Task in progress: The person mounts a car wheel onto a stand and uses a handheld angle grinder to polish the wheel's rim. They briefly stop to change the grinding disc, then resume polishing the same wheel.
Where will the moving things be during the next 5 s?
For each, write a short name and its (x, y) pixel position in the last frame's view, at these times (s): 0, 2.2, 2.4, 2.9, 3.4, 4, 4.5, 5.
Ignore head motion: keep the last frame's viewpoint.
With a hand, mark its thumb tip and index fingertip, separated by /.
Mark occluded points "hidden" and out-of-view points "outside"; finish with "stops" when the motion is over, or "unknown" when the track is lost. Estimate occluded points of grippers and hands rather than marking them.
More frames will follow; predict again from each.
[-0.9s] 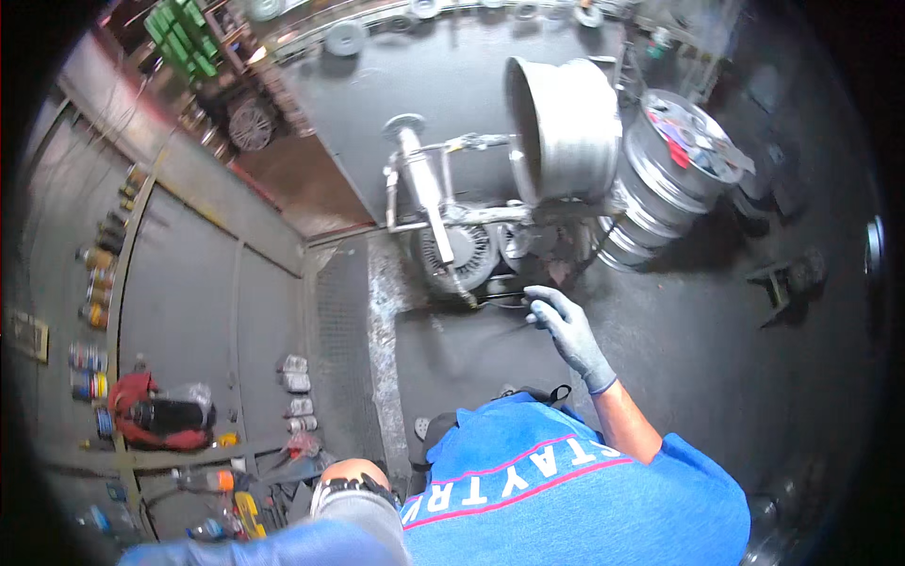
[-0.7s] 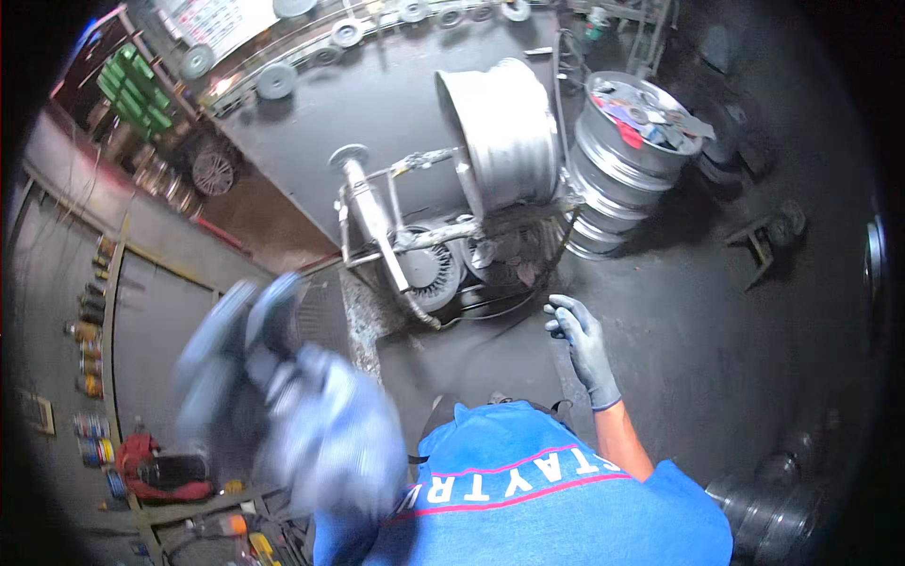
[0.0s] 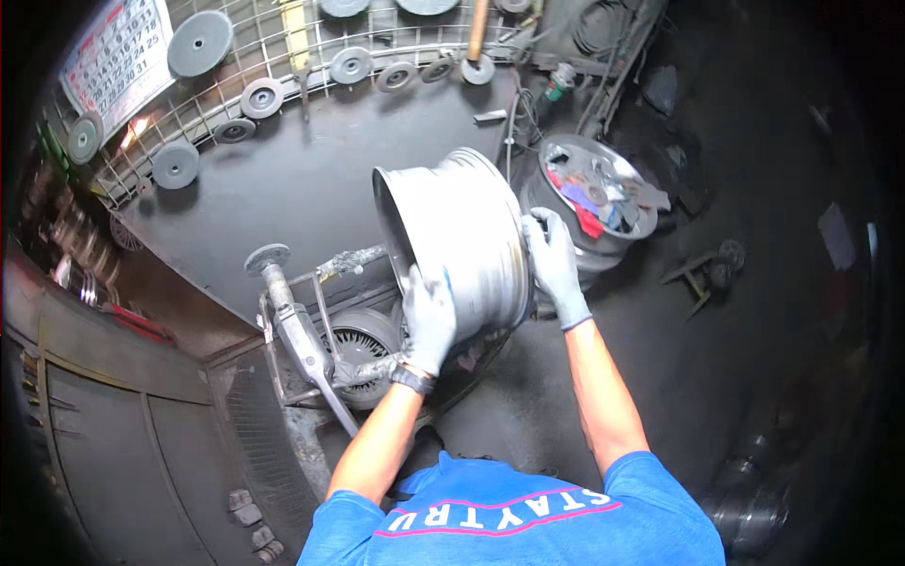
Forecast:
silver alloy car wheel: (455, 243) (458, 236) (454, 239) (453, 224) (435, 275) (415, 307) (417, 311) (417, 316)
left hand: (440, 272)/(429, 265) outside (398, 210)/(377, 201) (436, 244)/(427, 255) (488, 236)/(469, 245) (475, 322)/(463, 323) (481, 324)/(463, 323) (404, 321)/(397, 338)
right hand: (530, 225)/(537, 219) (495, 210)/(488, 195) (498, 213)/(493, 200) (519, 206)/(516, 198) (536, 288)/(528, 283) (485, 364)/(482, 354) (499, 357)/(484, 358) (499, 323)/(483, 319)

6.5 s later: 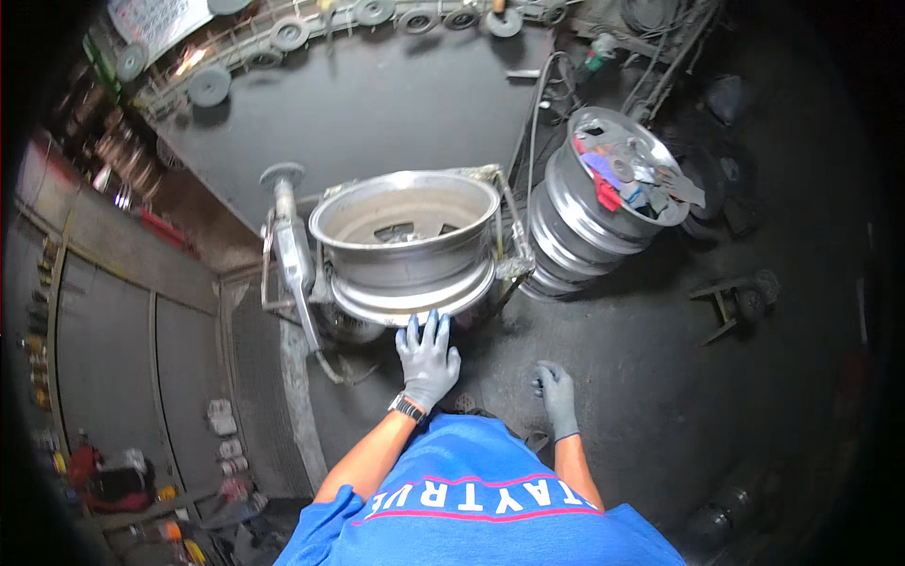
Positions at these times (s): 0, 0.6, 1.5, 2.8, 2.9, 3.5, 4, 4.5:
green angle grinder: (597, 54) (597, 54) (594, 57) (645, 154) (636, 199) (612, 363) (602, 419) (545, 421)
left hand: (453, 352)/(445, 316) (437, 356)/(437, 325) (454, 368)/(422, 345) (466, 341)/(446, 318) (507, 343)/(483, 304) (585, 418)/(563, 392) (578, 457)/(559, 424) (529, 460)/(517, 423)
right hand: (541, 369)/(537, 364) (598, 227)/(594, 223) (579, 62)/(589, 58) (655, 141)/(640, 134) (646, 195)/(629, 188) (631, 336)/(601, 344) (621, 385)/(589, 390) (589, 387)/(556, 386)

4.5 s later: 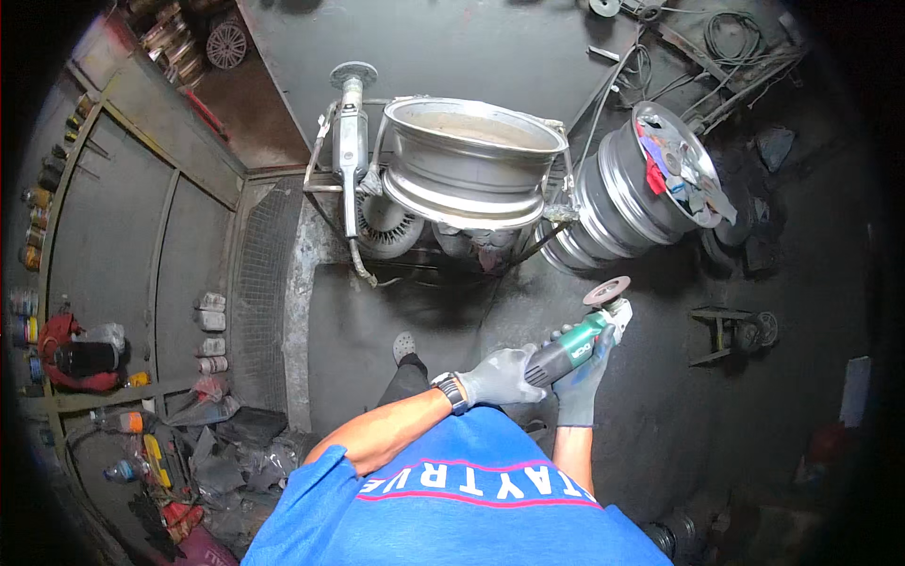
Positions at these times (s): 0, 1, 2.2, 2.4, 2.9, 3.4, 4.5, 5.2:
green angle grinder: (577, 344) (475, 252) (474, 236) (464, 233) (444, 229) (434, 229) stops
left hand: (541, 393)/(534, 356) (495, 325)/(501, 308) (503, 305)/(510, 296) (493, 305)/(500, 296) (489, 292)/(500, 295) (483, 291)/(493, 296) (484, 296)/(488, 294) (472, 291)/(482, 295)
right hand: (613, 331)/(581, 325) (470, 336)/(504, 295) (492, 318)/(515, 292) (484, 316)/(506, 289) (480, 313)/(504, 285) (473, 313)/(497, 283) (463, 307)/(491, 282) (459, 310)/(487, 281)

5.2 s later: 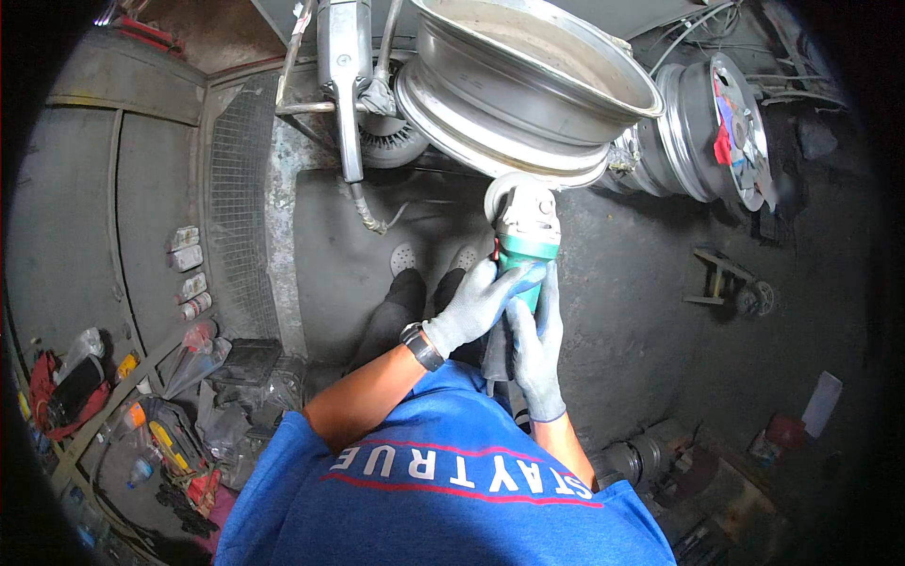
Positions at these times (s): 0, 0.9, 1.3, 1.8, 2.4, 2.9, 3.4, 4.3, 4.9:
green angle grinder: (525, 249) (516, 251) (551, 257) (555, 258) (532, 250) (533, 251) (534, 253) (522, 245) (531, 251)
left hand: (525, 271)/(531, 267) (511, 273)/(519, 264) (550, 280)/(554, 269) (553, 281)/(557, 267) (533, 275)/(537, 263) (532, 274)/(534, 259) (533, 269)/(534, 268) (520, 270)/(527, 263) (528, 270)/(531, 263)
right hand: (513, 304)/(544, 259) (511, 307)/(544, 258) (543, 310)/(569, 267) (546, 311)/(569, 268) (522, 306)/(552, 261) (520, 305)/(551, 262) (518, 303)/(552, 263) (504, 301)/(538, 259) (513, 303)/(547, 267)

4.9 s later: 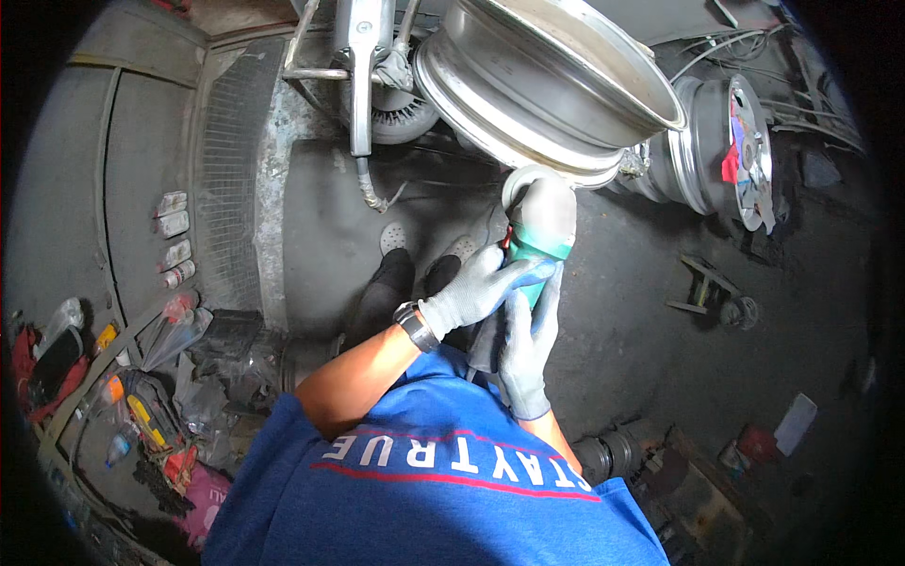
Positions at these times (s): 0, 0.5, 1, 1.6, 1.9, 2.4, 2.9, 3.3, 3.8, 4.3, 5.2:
green angle grinder: (537, 245) (541, 247) (538, 243) (535, 241) (533, 237) (532, 235) (556, 248) (544, 246) (544, 246) (553, 250) (551, 250)
left hand: (533, 264)/(534, 256) (532, 268)/(534, 253) (530, 265)/(533, 258) (532, 266)/(534, 259) (529, 263)/(536, 257) (528, 263)/(533, 257) (551, 265)/(554, 266) (534, 272)/(545, 262) (538, 270)/(543, 262) stops
right hand: (516, 297)/(551, 262) (517, 297)/(552, 263) (513, 295)/(550, 259) (511, 292)/(549, 257) (508, 291)/(547, 253) (508, 288)/(546, 251) (534, 293)/(561, 261) (526, 300)/(561, 259) (529, 303)/(561, 263) stops

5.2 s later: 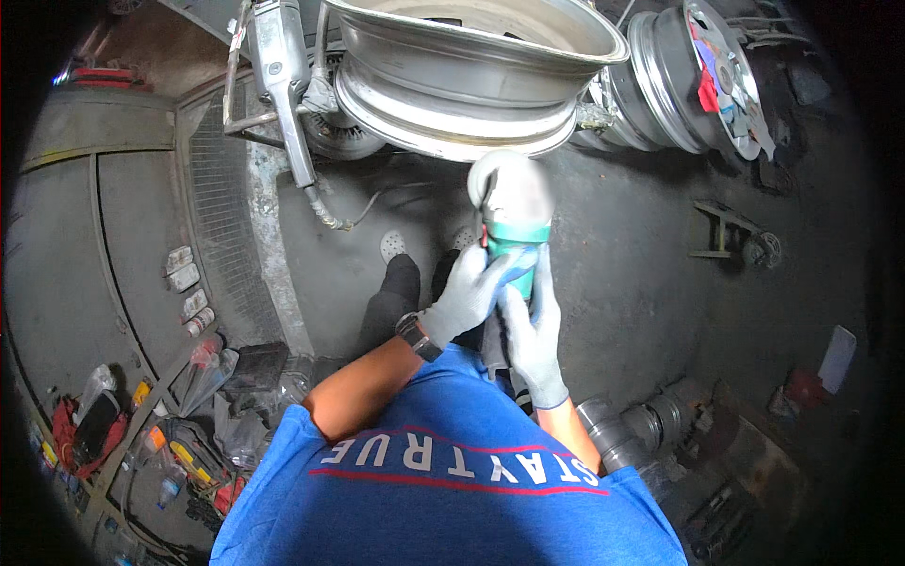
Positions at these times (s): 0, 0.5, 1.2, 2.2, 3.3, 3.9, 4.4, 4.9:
green angle grinder: (515, 231) (517, 231) (534, 230) (525, 234) (492, 239) (508, 234) (493, 238) (515, 235)
left hand: (510, 260)/(516, 246) (512, 253)/(519, 240) (531, 253)/(537, 243) (530, 257)/(533, 243) (506, 261)/(504, 237) (511, 258)/(512, 244) (508, 260)/(508, 243) (524, 256)/(525, 237)
right hand: (505, 292)/(537, 241) (508, 290)/(539, 240) (527, 288)/(552, 238) (525, 293)/(547, 237) (504, 300)/(519, 239) (513, 294)/(534, 237) (506, 296)/(524, 238) (523, 292)/(544, 236)

